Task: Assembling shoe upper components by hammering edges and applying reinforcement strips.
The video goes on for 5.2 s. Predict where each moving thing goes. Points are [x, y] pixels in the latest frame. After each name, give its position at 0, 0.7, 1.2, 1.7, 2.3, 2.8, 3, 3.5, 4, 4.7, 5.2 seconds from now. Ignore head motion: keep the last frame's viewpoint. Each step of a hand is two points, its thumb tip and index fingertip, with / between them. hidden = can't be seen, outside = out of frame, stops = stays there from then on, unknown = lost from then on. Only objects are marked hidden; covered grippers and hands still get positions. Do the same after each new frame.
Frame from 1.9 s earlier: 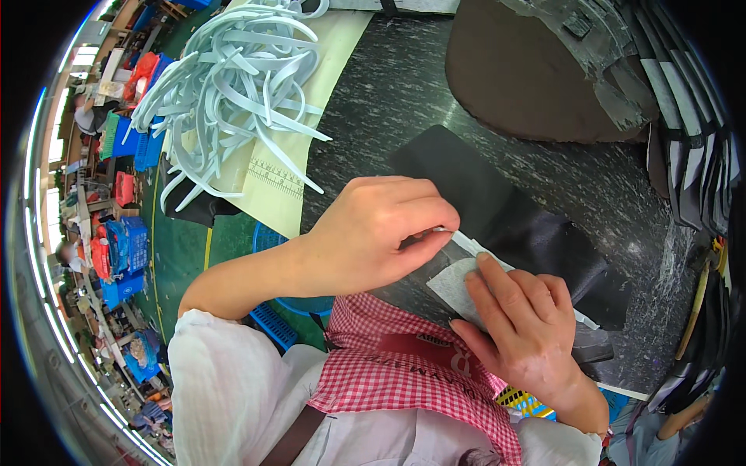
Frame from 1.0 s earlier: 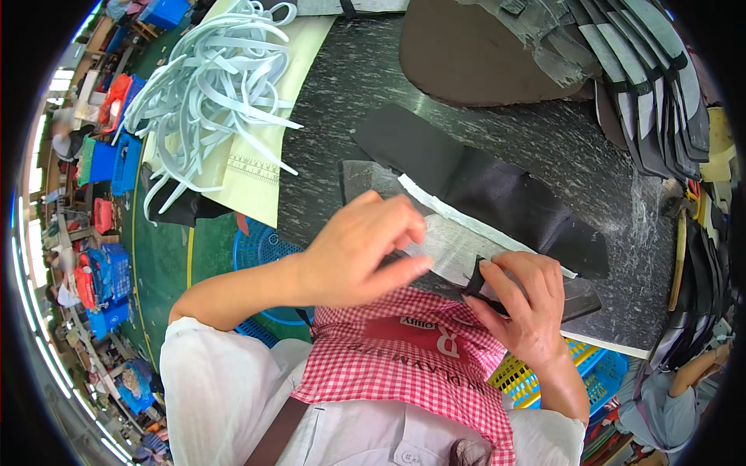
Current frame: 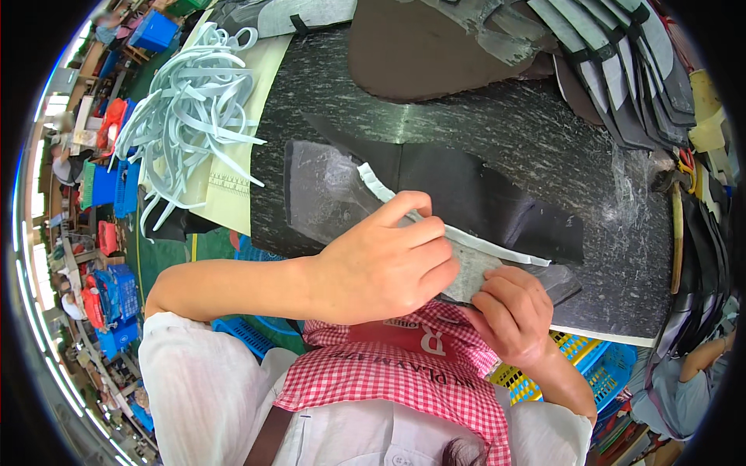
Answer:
black leather shoe upper: [441, 216] [444, 216] [421, 213] [409, 252] [414, 227] [400, 228] [454, 259] [464, 282] [441, 282] [416, 275] [429, 277]
pale blue reinforcement strip: [449, 233] [466, 240] [391, 209] [353, 244] [384, 213] [376, 216] hidden hidden hidden hidden hidden
left hand: [426, 283]/[435, 271] [437, 302]/[433, 291] [493, 279]/[505, 260] [472, 313]/[514, 286] [469, 304]/[496, 271] [431, 284]/[443, 266] [397, 267]/[419, 229] [406, 283]/[440, 260] [385, 275]/[407, 256] [358, 258]/[372, 237] [422, 323]/[472, 243]
right hand: [462, 310]/[472, 291] [468, 310]/[478, 297] [468, 316]/[476, 282] [499, 331]/[523, 298] [500, 348]/[525, 269] [475, 327]/[474, 288] [508, 313]/[504, 277] [497, 303]/[479, 273] [462, 322]/[471, 308] [440, 313]/[421, 274] [448, 309]/[418, 272]

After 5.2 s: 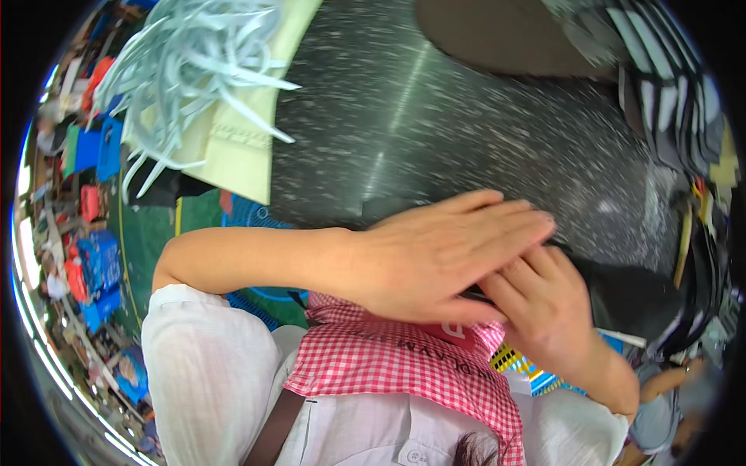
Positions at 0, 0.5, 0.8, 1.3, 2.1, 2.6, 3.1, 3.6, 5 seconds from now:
black leather shoe upper: [490, 268] [521, 268] [521, 268] hidden hidden hidden hidden hidden hidden
pale blue reinforcement strip: hidden hidden hidden hidden hidden hidden outside [527, 72] [540, 248]
left hand: [480, 317]/[545, 239] [436, 278]/[489, 266] [472, 283]/[504, 272] [548, 222]/[593, 213] [663, 129]/[685, 112] [226, 24]/outside [178, 81]/[158, 50] [374, 87]/outside [505, 254]/[523, 237]
right hand: [498, 300]/[476, 261] [534, 319]/[526, 295] [526, 309]/[537, 259] [698, 253]/[710, 239] unknown

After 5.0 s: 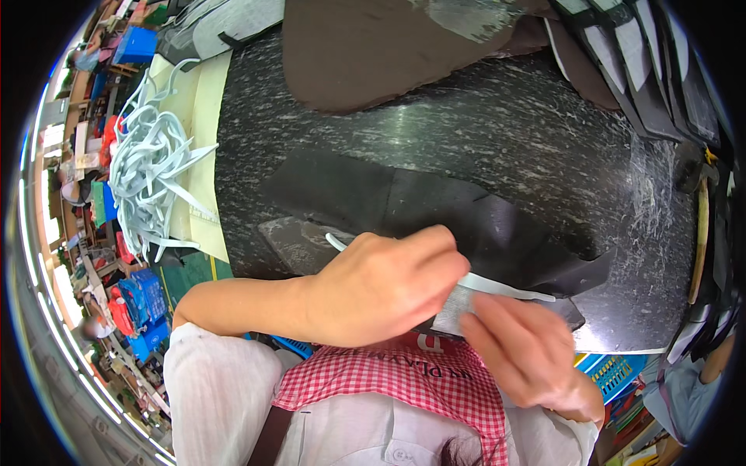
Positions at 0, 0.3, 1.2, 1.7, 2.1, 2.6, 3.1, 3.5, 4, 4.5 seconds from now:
black leather shoe upper: [449, 239] [434, 241] [414, 230] [409, 224] [417, 245] [441, 228] [407, 247] [395, 282] [391, 276] [392, 250]
pale blue reinforcement strip: [472, 282] [434, 271] [399, 251] [391, 247] [421, 252] [384, 222] [389, 255] [351, 280] [368, 278] [362, 241]
left hand: [431, 292]/[445, 274] [388, 276]/[390, 261] [340, 240]/[347, 225] [332, 217]/[336, 199] [325, 371]/[352, 352] [448, 321]/[447, 295] [494, 332]/[529, 290] [475, 338]/[513, 318] [472, 343]/[501, 315] [420, 314]/[428, 302]
right hand: [489, 328]/[480, 303] [464, 328]/[458, 299] [387, 315]/[389, 253] [381, 310]/[366, 236] [443, 329]/[433, 299] [466, 337]/[458, 295] [477, 344]/[487, 324] [523, 342]/[536, 321] [530, 372]/[547, 326] [480, 354]/[474, 317]

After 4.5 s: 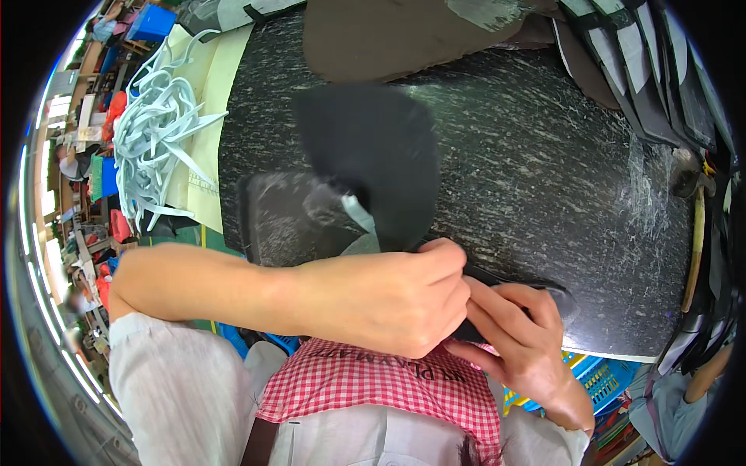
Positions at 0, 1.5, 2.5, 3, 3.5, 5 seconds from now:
black leather shoe upper: [390, 227] [449, 295] [471, 298] [479, 284] hidden hidden
left hand: [415, 294]/[425, 281] [386, 286]/[411, 266] [365, 332]/[409, 259] [399, 316]/[452, 301] [447, 223]/[495, 192] [385, 14]/outside
right hand: [473, 344]/[470, 303] [461, 327]/[468, 311] [432, 334]/[408, 300] [493, 347]/[486, 328] unknown

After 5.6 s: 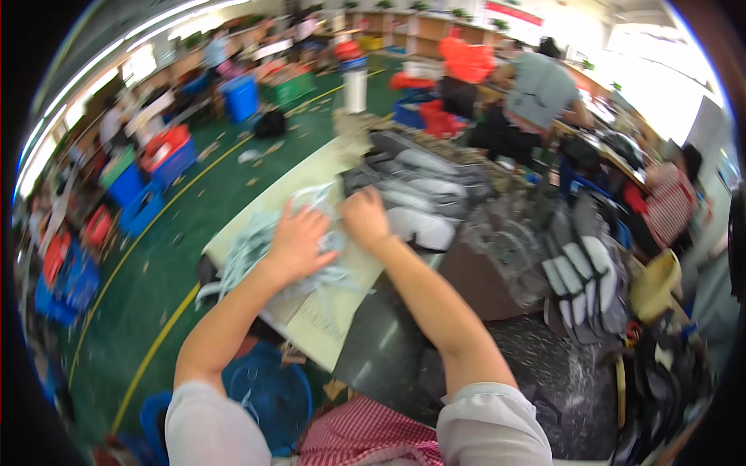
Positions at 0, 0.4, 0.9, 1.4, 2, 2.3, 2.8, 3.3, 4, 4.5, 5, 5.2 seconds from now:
black leather shoe upper: [472, 373] [472, 373] [472, 373] [472, 373] [472, 373] [472, 373] [472, 373] [472, 373] [514, 375] [500, 370] [494, 366] [500, 362]
pale blue reinforcement strip: hidden [414, 265] [504, 306] [501, 317] [521, 367] [515, 376] [489, 440] [494, 424] [488, 413] [472, 402] [472, 399] [475, 405]
pale blue reinforcement strip: hidden [395, 290] [489, 315] [390, 237] [364, 253] stops
pale blue reinforcement strip: hidden [380, 284] [472, 298] [479, 325] [507, 322] hidden hidden hidden hidden hidden hidden hidden
left hand: [330, 259]/[321, 225] [299, 271]/[285, 253] [447, 304]/[469, 268] [411, 237]/[415, 230] [475, 344]/[497, 323] [392, 279]/[413, 232] [472, 439]/[484, 431] [479, 421]/[490, 416] [468, 410]/[480, 403] [440, 398]/[453, 394] [434, 378]/[446, 367] [460, 407]/[477, 377]
right hand: [346, 216]/[347, 211] [456, 275]/[454, 269] [523, 312]/[514, 306] [525, 338]/[516, 340] [537, 380]/[525, 375] [525, 395]/[516, 386] [509, 457]/[519, 443] [520, 433]/[530, 425] [492, 442]/[493, 427] [464, 435]/[473, 412] [451, 426]/[461, 394] [460, 443]/[469, 408]

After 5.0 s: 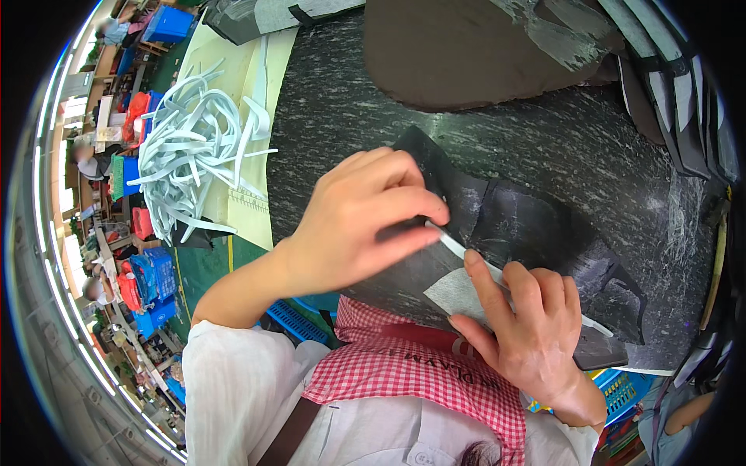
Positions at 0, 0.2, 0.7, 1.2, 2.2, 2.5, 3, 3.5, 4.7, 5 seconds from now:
black leather shoe upper: [501, 250] [502, 249] [512, 257] [503, 255] [482, 256] [486, 264] [476, 284] [482, 285] [507, 325] [487, 323]
pale blue reinforcement strip: [495, 274] [506, 277] [512, 272] [513, 271] [470, 252] [467, 258] [436, 264] [439, 254] hidden hidden
left hand: [421, 235]/[435, 215] [455, 311]/[476, 261] [417, 254]/[448, 216] [393, 216]/[424, 197] [556, 336]/[573, 317] [550, 323]/[598, 290] [528, 342]/[558, 323] [519, 344]/[544, 321] [450, 326]/[476, 299] [428, 312]/[453, 295]
right hand: [465, 317]/[474, 262] [484, 341]/[490, 292] [514, 345]/[517, 302] [521, 343]/[518, 298] [501, 345]/[503, 328] [559, 349]/[572, 334] [632, 354]/[640, 343] [527, 380]/[568, 314] [527, 359]/[518, 328] [495, 361]/[505, 345]

